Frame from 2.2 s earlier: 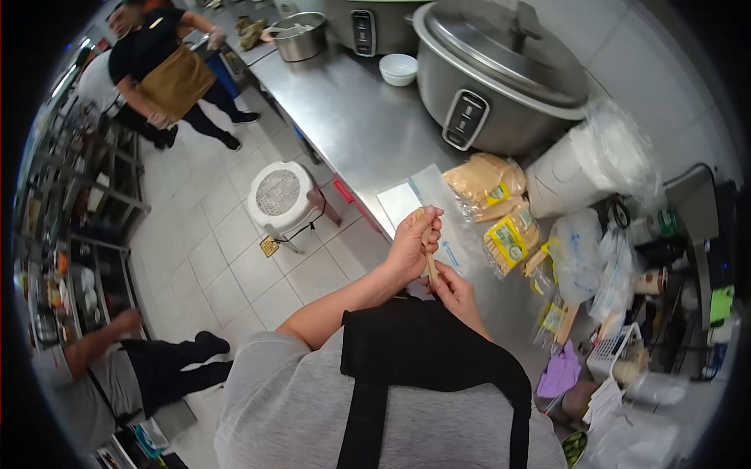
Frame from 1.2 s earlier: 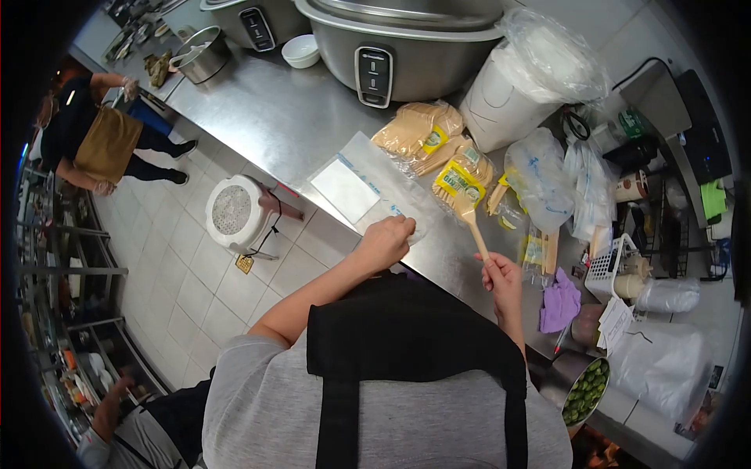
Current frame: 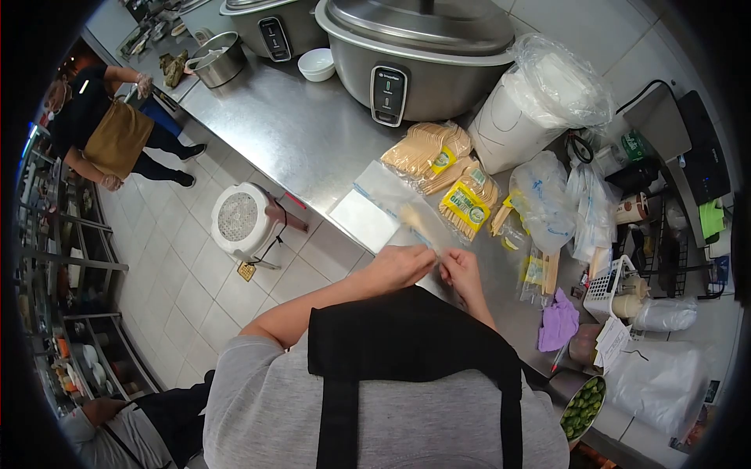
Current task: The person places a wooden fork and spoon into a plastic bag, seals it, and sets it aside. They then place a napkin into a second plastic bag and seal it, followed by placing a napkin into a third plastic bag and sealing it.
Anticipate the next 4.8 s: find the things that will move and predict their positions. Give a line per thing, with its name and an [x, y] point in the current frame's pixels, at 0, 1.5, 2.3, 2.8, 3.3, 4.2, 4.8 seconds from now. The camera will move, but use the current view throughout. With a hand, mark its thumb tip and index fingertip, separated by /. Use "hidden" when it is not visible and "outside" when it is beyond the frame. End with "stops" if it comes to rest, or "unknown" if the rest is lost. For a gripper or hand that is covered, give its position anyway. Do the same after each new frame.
wooden fork and spoon pair: [425, 234] [417, 215] [395, 182] [409, 212] [372, 207] [388, 219] hidden
clear plastic bag with napkin: [390, 216] [440, 188] [419, 165] [430, 178] [384, 167] [396, 231] [399, 233]
left hand: [428, 268]/[425, 261] [406, 149]/[399, 148] [349, 157]/[352, 159] [374, 173]/[381, 178] [326, 177]/[333, 180] [348, 231]/[346, 233] [351, 215]/[343, 214]
right hand: [439, 253]/[433, 260] [498, 201]/[500, 185] [487, 143]/[493, 148] [511, 129]/[510, 132] [483, 167]/[481, 158] [453, 236]/[453, 240] [460, 239]/[463, 247]

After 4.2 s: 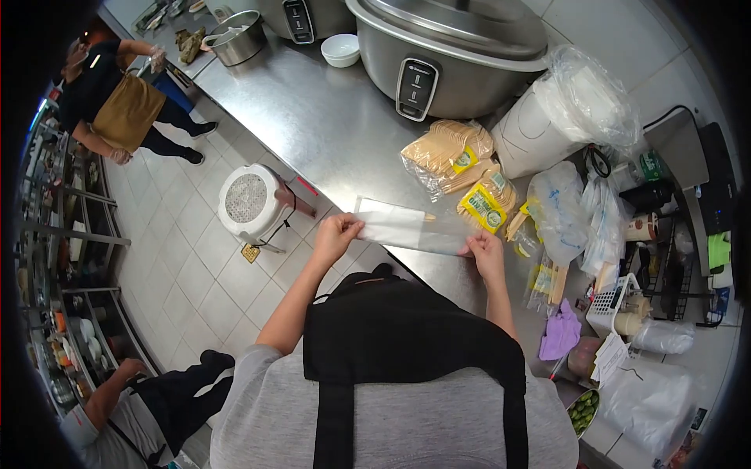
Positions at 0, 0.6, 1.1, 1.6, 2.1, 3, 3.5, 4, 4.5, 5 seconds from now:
wooden fork and spoon pair: [405, 215] hidden hidden hidden [392, 238] [395, 207] hidden hidden hidden hidden
clear plastic bag with napkin: [411, 227] [414, 230] [422, 228] [419, 227] [394, 203] [392, 173] [384, 206] [378, 227] [397, 217] [446, 229]
left hand: [363, 224]/[361, 226] [368, 208]/[359, 206] [399, 227]/[418, 208] [383, 227]/[391, 222] [369, 231]/[380, 229] [374, 208]/[386, 204] [379, 241]/[380, 238] [366, 223]/[379, 231] [396, 219]/[408, 218] [439, 222]/[446, 226]
right hand: [468, 238]/[467, 241] [474, 241]/[477, 249] [474, 241]/[478, 245] [455, 224]/[457, 221] [409, 187]/[404, 183] [410, 161]/[412, 164] [407, 241]/[408, 237] [404, 228]/[405, 234] [418, 232]/[421, 233] [480, 225]/[480, 228]

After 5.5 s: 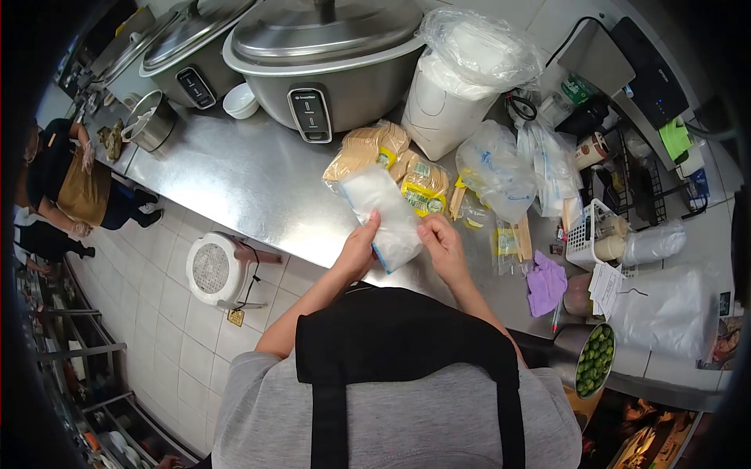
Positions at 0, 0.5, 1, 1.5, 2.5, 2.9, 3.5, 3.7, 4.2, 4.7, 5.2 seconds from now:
clear plastic bag with napkin: [383, 216] [409, 226] [365, 225] [373, 230] [373, 221] [384, 211] [372, 221] [370, 221] [367, 225] [525, 197] [554, 167]
left hand: [373, 210]/[391, 214] [407, 222]/[412, 219] [362, 222]/[369, 221] [368, 224]/[378, 223] [374, 213]/[378, 212] [382, 203]/[387, 203] [348, 205]/[372, 211] [354, 208]/[378, 216] [348, 215]/[363, 219] [382, 243]/[391, 236] [376, 248]/[385, 242]
right hand: [418, 228]/[422, 235] [417, 218]/[412, 210] [651, 144]/[646, 142] [688, 125]/[683, 129] [687, 167]/[683, 166] [447, 190]/[448, 150] [378, 207]/[373, 177] [365, 214]/[373, 174] [397, 223]/[391, 212] [558, 201]/[549, 199] [552, 271]/[558, 268]

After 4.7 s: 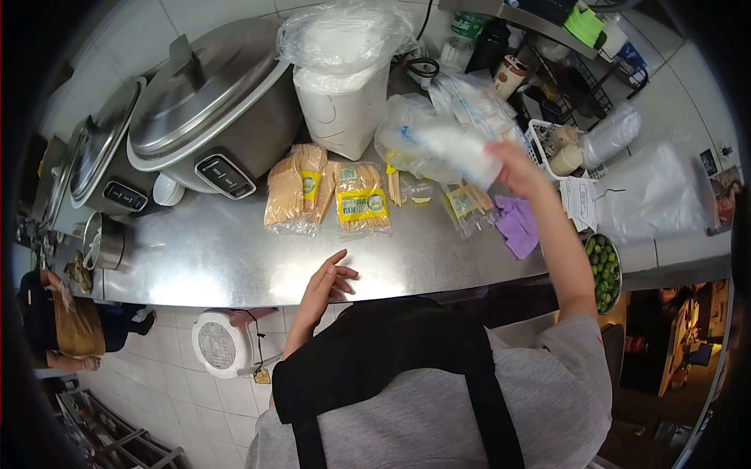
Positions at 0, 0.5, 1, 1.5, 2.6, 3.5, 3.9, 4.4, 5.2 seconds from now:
clear plastic bag with napkin: [458, 152] [475, 110] stops
clear plastic bag with blue print: hidden hidden hidden hidden [349, 234] [317, 262] [305, 247] [269, 269] [260, 247]
left hand: [334, 264]/[343, 252] [332, 271]/[341, 260] [353, 260]/[363, 250] [352, 253]/[359, 240] [317, 223]/[323, 224] [286, 235]/[274, 231] [276, 263]/[261, 251] [216, 273]/[221, 259] [265, 291]/[262, 263]
right hand: [488, 143]/[478, 145] [519, 208]/[524, 203] [517, 219]/[521, 216] [459, 177]/[465, 170] [397, 200]/[393, 202] [321, 233]/[327, 229] [322, 223]/[330, 214] [259, 247]/[250, 239] [301, 234]/[291, 221]

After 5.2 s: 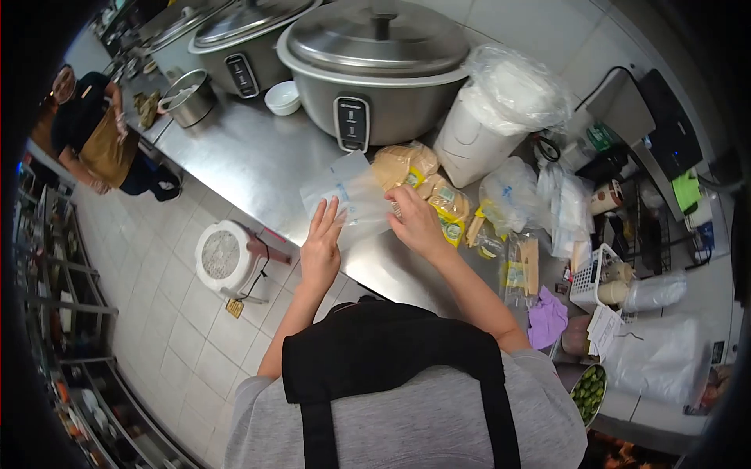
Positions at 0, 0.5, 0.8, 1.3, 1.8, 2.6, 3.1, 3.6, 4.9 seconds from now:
clear plastic bag with blue print: [350, 199] [378, 212] [372, 212] [372, 212] [372, 212] [355, 195] [371, 211] [355, 228] [366, 232]
white paper napkin: hidden hidden hidden hidden [601, 156] [397, 246] [372, 220] [337, 230] [330, 227]
left hand: [328, 237]/[344, 213] [371, 263]/[388, 251] [364, 270]/[380, 262] [362, 276]/[375, 267] [372, 267]/[382, 251] [356, 231]/[373, 200] [390, 262]/[410, 239] [383, 282]/[401, 257] [334, 237]/[334, 224]
right hand: [392, 213]/[393, 198] [531, 87]/[532, 79] [523, 96]/[522, 86] [525, 84]/[527, 82] [617, 180]/[622, 178] [416, 260]/[405, 236] [401, 226]/[393, 215] [356, 228]/[351, 224] [522, 280]/[525, 279]

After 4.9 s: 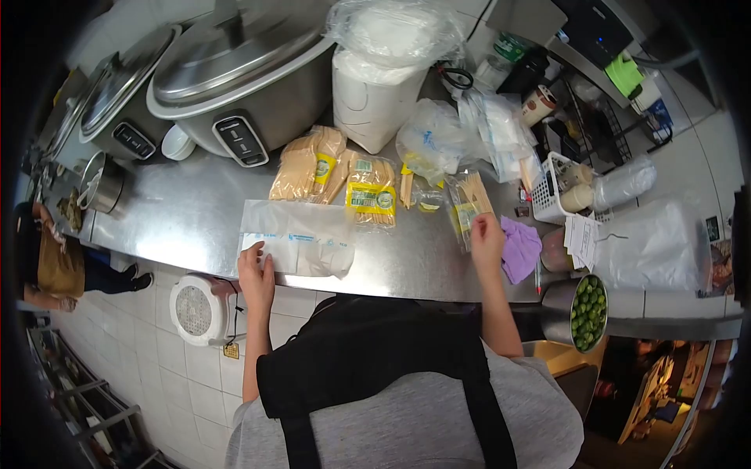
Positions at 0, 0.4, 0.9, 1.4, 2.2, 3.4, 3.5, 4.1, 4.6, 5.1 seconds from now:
wooden fork: hidden hidden [494, 229] [310, 252] [305, 255] [305, 268] [309, 273] [306, 266] [393, 250] [325, 241]
wooden spoon: hidden hidden hidden hidden hidden [297, 259] [302, 268] [303, 262] [388, 248] [322, 240]
left hand: [269, 258]/[265, 246] [299, 239]/[292, 218] [292, 240]/[281, 217] [299, 234]/[306, 222] [280, 233]/[297, 217] [277, 227]/[264, 215] [271, 230]/[268, 219] [265, 230]/[260, 218] [263, 219]/[263, 206] [310, 209]/[316, 203]
right hand: [474, 222]/[477, 220] [477, 230]/[479, 220] [508, 233]/[515, 235] [368, 240]/[371, 235] [410, 196]/[414, 196] [330, 289]/[312, 279] [332, 296]/[313, 278] [343, 283]/[324, 267] [419, 254]/[411, 259] [332, 240]/[337, 249]

